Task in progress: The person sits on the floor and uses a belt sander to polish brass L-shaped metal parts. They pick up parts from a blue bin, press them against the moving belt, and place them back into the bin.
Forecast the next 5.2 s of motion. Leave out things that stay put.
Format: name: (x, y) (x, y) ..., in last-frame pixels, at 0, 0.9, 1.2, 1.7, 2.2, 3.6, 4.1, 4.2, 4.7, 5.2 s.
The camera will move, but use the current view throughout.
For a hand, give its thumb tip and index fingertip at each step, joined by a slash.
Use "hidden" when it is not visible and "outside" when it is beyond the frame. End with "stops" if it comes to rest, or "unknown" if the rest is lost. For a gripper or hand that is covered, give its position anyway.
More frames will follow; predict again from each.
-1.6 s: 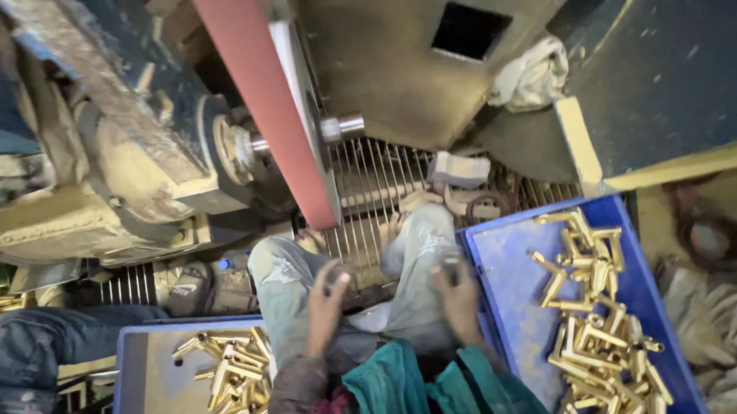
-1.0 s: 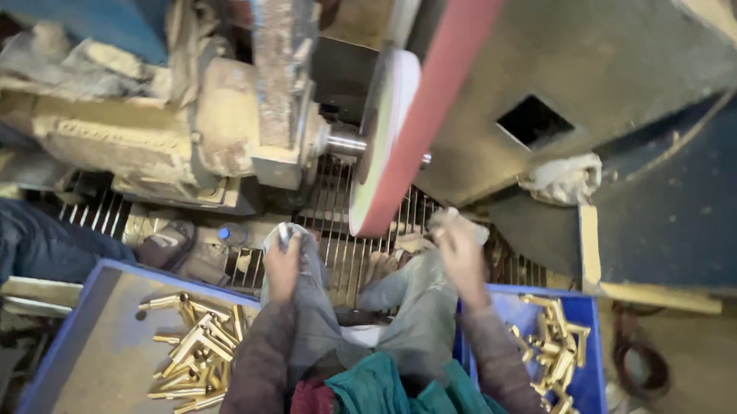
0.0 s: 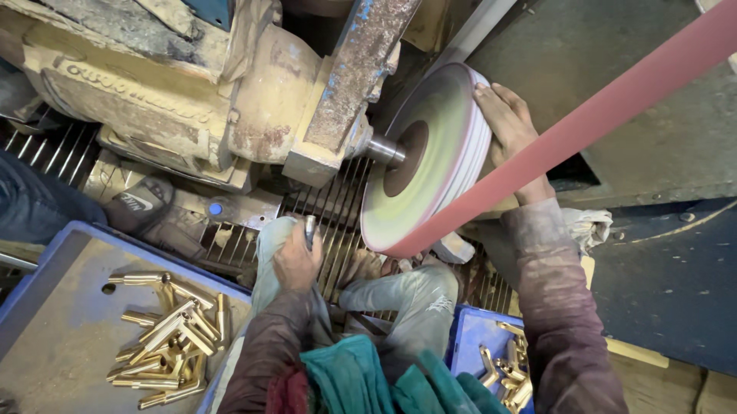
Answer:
right hand: (496, 125)/(477, 93) (496, 122)/(482, 93) (496, 121)/(483, 95) (492, 118)/(481, 93) (490, 115)/(479, 91) (492, 113)/(482, 84) (499, 124)/(489, 89) (499, 123)/(489, 89) (486, 114)/(476, 87) (494, 120)/(483, 87)

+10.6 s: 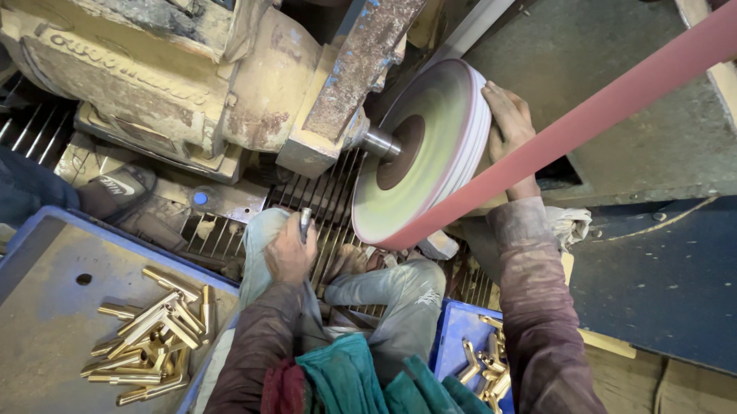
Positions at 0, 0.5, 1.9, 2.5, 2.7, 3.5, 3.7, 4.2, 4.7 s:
right hand: (496, 124)/(486, 89) (497, 126)/(491, 91) (493, 120)/(487, 90) (488, 117)/(487, 88) (491, 118)/(488, 88) (490, 118)/(488, 88) (488, 115)/(486, 88) (483, 113)/(481, 87) (478, 112)/(476, 85)

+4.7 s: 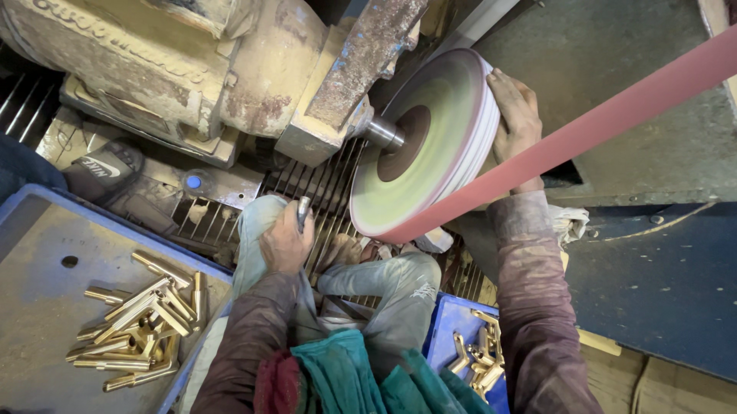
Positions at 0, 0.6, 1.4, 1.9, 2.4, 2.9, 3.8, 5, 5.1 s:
right hand: (490, 105)/(491, 76) (489, 101)/(488, 74) (491, 103)/(489, 72) (483, 98)/(487, 70) (482, 98)/(487, 68) (488, 98)/(489, 66) (488, 93)/(501, 59) (501, 123)/(507, 92) (498, 166)/(506, 149)

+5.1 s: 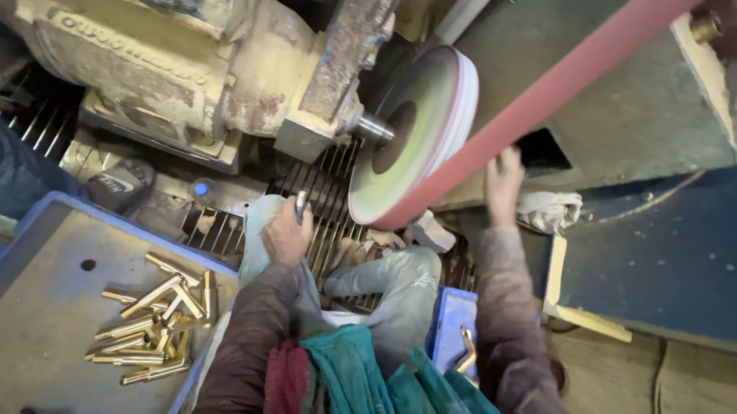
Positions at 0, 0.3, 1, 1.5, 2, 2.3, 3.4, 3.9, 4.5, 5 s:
dark metal holding tool with shiny tip: (299, 206) (295, 201) (326, 244) (346, 263) (410, 285) (467, 324) hidden hidden hidden (363, 284)
brass L-shaped part: (470, 352) (470, 352) (470, 352) (470, 352) (470, 352) (470, 352) (469, 330) (446, 350) (393, 285) (320, 259)
left hand: (307, 207)/(296, 199) (304, 202)/(293, 197) (337, 252)/(328, 248) (356, 265)/(352, 258) (351, 258)/(352, 254) (344, 262)/(343, 259) (351, 261)/(349, 260) (361, 265)/(361, 266) (349, 246)/(357, 249) (301, 218)/(312, 216)
right hand: (490, 155)/(496, 138) (427, 256)/(434, 247) (408, 286)/(423, 273) (350, 290)/(360, 275) (406, 290)/(407, 279) (465, 314)/(458, 320) (460, 313)/(452, 319) (436, 320)/(433, 332) (383, 310)/(389, 294) (351, 288)/(348, 285)

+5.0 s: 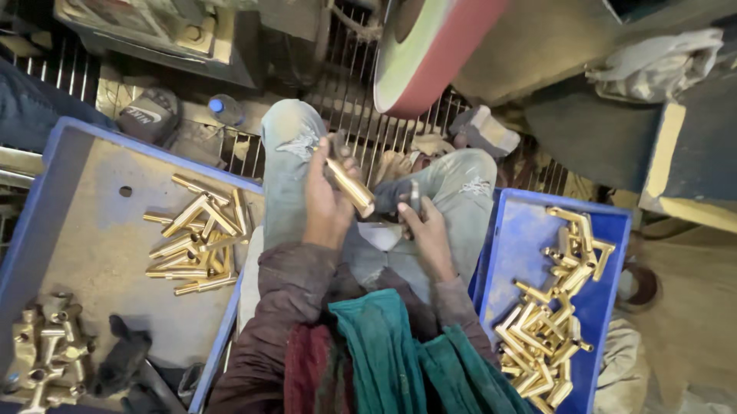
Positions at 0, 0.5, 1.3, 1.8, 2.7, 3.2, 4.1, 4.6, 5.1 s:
dark metal holding tool with shiny tip: (413, 200) (399, 210) hidden hidden hidden hidden (382, 217) (384, 215) (395, 211)
brass L-shaped part: (348, 184) (361, 175) (387, 194) (403, 196) (415, 195) (397, 189) (374, 190) (366, 188) (362, 183)
left hand: (321, 142)/(334, 137) (338, 136)/(341, 132) (414, 180)/(403, 168) (449, 194)/(438, 181) (464, 196)/(458, 187) (436, 183)/(429, 172) (357, 164)/(354, 148) (347, 154)/(342, 163) (330, 151)/(332, 167)
right hand: (400, 207)/(398, 204) (386, 213)/(398, 196) (395, 213)/(399, 198) (384, 219)/(385, 201) (379, 215)/(381, 198) (374, 219)/(374, 198) (365, 217)/(371, 214) (368, 217)/(381, 218) (385, 215)/(392, 200)

